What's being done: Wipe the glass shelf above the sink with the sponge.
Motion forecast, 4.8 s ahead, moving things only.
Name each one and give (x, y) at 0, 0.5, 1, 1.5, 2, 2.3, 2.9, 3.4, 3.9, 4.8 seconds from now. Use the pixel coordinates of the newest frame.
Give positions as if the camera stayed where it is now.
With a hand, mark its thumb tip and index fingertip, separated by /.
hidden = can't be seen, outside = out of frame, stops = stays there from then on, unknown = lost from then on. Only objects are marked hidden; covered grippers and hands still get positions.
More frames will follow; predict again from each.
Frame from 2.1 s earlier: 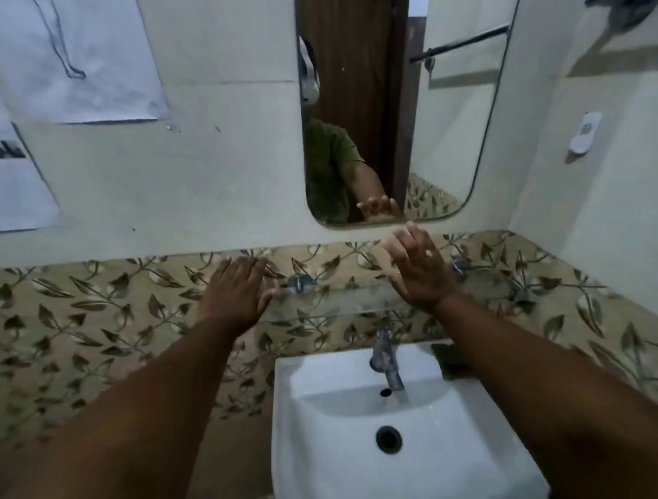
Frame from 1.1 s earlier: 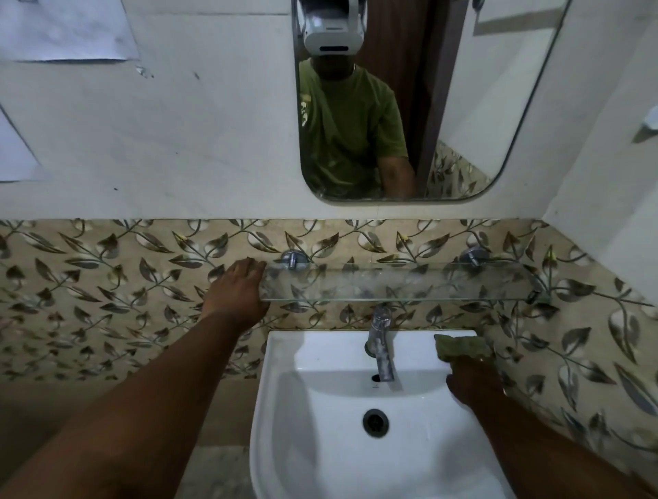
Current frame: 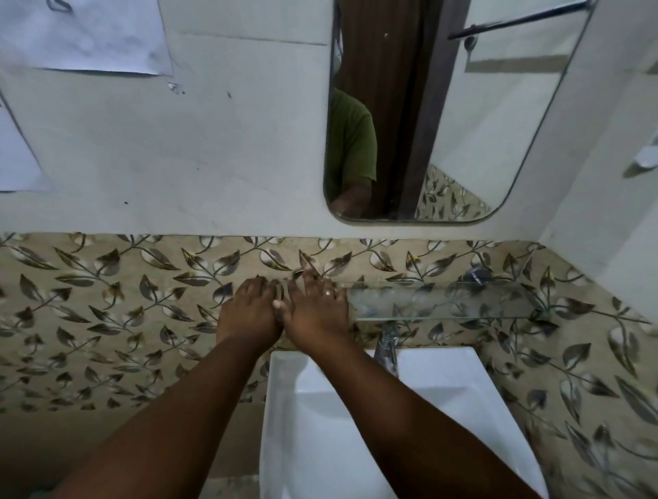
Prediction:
olive-green sponge pad: (300, 285) (339, 284) (378, 283) (395, 290) (418, 285) (419, 294) (460, 295) (479, 299) (484, 296) (487, 282)
left hand: (278, 313)/(272, 284) (282, 317)/(272, 284) (280, 321)/(270, 287) (279, 326)/(270, 294) (280, 327)/(269, 300) (278, 326)/(266, 303) (273, 329)/(261, 307) (276, 328)/(265, 307) (280, 324)/(269, 299) (284, 323)/(272, 289)
right hand: (278, 298)/(292, 278) (306, 293)/(321, 273) (348, 290)/(361, 274) (360, 293)/(372, 277) (391, 292)/(406, 274) (388, 305)/(401, 284) (434, 306)/(442, 286) (453, 300)/(457, 286) (458, 299)/(470, 280) (467, 272)/(502, 269)

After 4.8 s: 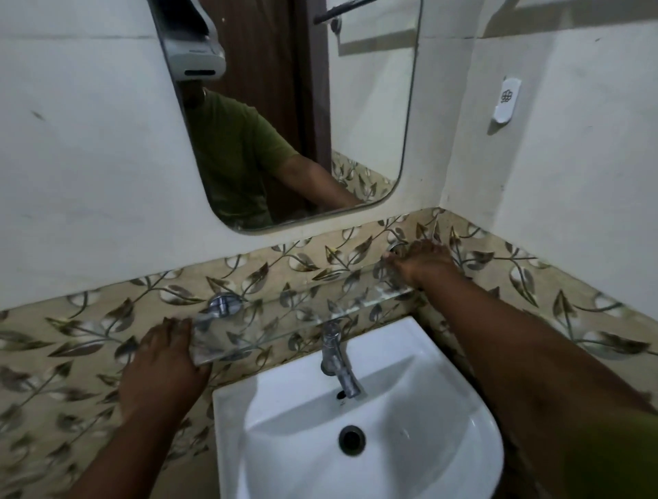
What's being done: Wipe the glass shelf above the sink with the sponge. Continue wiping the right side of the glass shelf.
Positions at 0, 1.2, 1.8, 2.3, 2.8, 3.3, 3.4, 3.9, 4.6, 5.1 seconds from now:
olive-green sponge pad: (399, 263) (374, 379) (273, 336) (277, 332) (311, 320) (357, 309) (374, 299) (405, 286) (412, 286) (417, 329)
left hand: (207, 370)/(184, 335) (210, 367)/(184, 326) (210, 370)/(184, 328) (208, 369)/(185, 326) (210, 370)/(186, 326) (210, 371)/(186, 336) (208, 373)/(185, 338) (206, 375)/(185, 349) (206, 370)/(197, 348) (206, 379)/(182, 352)
right hand: (385, 253)/(415, 241) (414, 366)/(375, 352) (315, 327)/(272, 322) (326, 318)/(276, 314) (371, 313)/(314, 308) (419, 303)/(358, 298) (433, 301)/(376, 294) (458, 292)/(408, 283) (465, 290)/(414, 276) (443, 316)/(411, 304)

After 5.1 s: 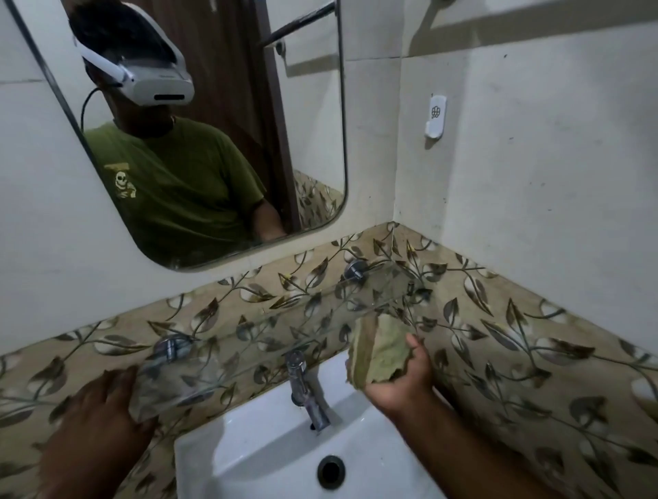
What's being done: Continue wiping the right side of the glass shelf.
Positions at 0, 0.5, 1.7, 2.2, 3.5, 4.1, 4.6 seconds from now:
olive-green sponge pad: (377, 350) (315, 319) (329, 317) (329, 310) hidden (246, 406) (228, 359)
left hand: (150, 432)/(126, 404) (154, 435)/(129, 407) (153, 438)/(129, 405) (150, 428)/(126, 394) (151, 433)/(131, 385) (145, 429)/(133, 370) (135, 426)/(128, 370)
right hand: (401, 334)/(371, 323) (332, 297)/(333, 278) (300, 354)/(298, 321) (310, 356)/(300, 320) (259, 351)/(231, 345) (267, 379)/(243, 382) (298, 358)/(258, 353)

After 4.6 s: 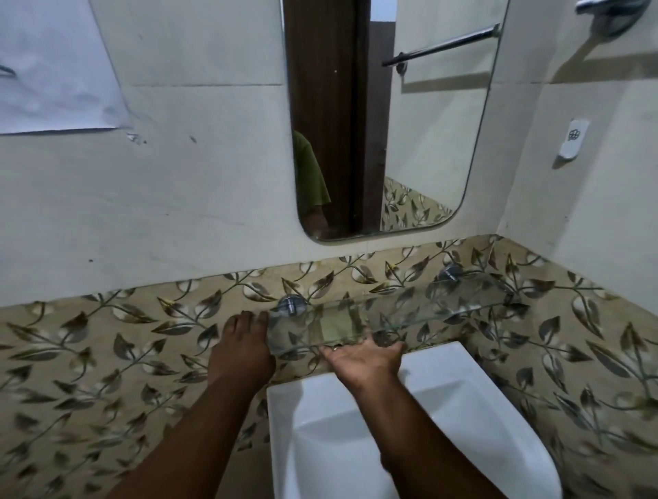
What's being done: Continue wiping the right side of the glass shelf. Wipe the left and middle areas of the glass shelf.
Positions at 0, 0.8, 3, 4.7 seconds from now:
olive-green sponge pad: (336, 324) (386, 308) (491, 303) hidden
left hand: (265, 357)/(261, 313) (270, 367)/(257, 318) (267, 375)/(262, 335) (267, 357)/(250, 329)
right hand: (400, 335)/(358, 326) (447, 306)/(396, 304) (514, 323)/(495, 310) (490, 278)/(477, 274)

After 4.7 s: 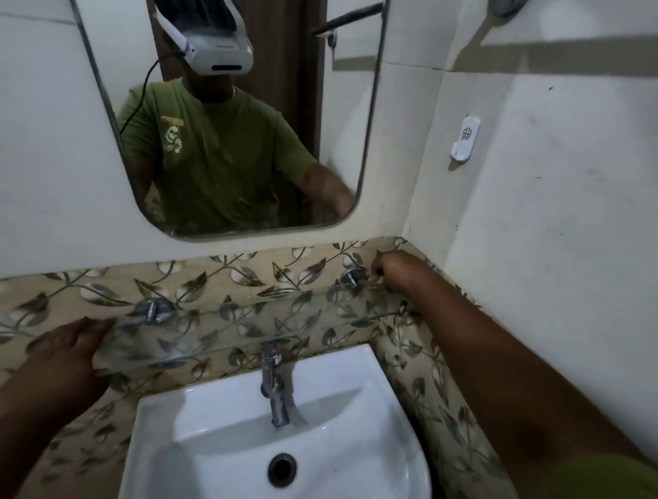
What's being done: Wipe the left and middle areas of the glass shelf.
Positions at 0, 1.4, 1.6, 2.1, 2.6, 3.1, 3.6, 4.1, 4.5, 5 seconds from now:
olive-green sponge pad: hidden hidden hidden (283, 308) (127, 338) (149, 332) (210, 323) (292, 293) (233, 424) (182, 349)
left hand: (116, 375)/(107, 338) (109, 382)/(108, 326) (110, 388)/(108, 328) (115, 375)/(110, 324) (103, 373)/(108, 323) (100, 378)/(107, 325) (100, 381)/(108, 329) (107, 377)/(107, 330) (102, 376)/(109, 332) (97, 386)/(106, 333)
right hand: (387, 286)/(377, 280) (394, 295)/(398, 293) (407, 290)/(407, 282) (284, 299)/(275, 296) (127, 359)/(129, 344) (158, 342)/(142, 328) (213, 323)/(204, 315) (293, 293)/(285, 290) (233, 449)/(220, 445) (180, 355)/(169, 348)

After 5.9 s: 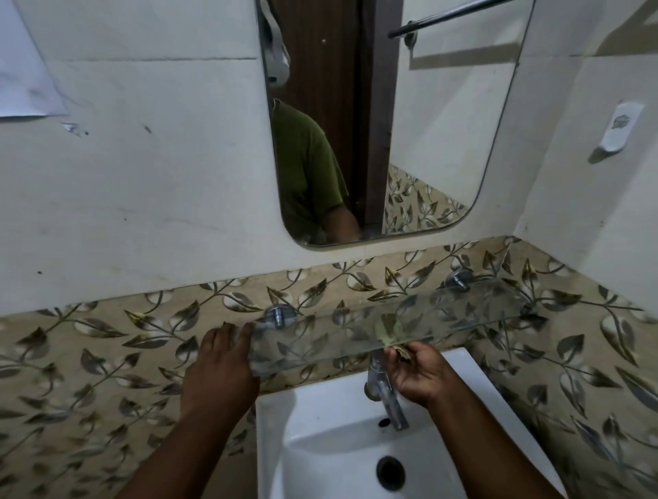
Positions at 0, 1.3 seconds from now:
olive-green sponge pad: (393, 335) (461, 398)
right hand: (392, 344)/(384, 347) (455, 392)/(459, 403)

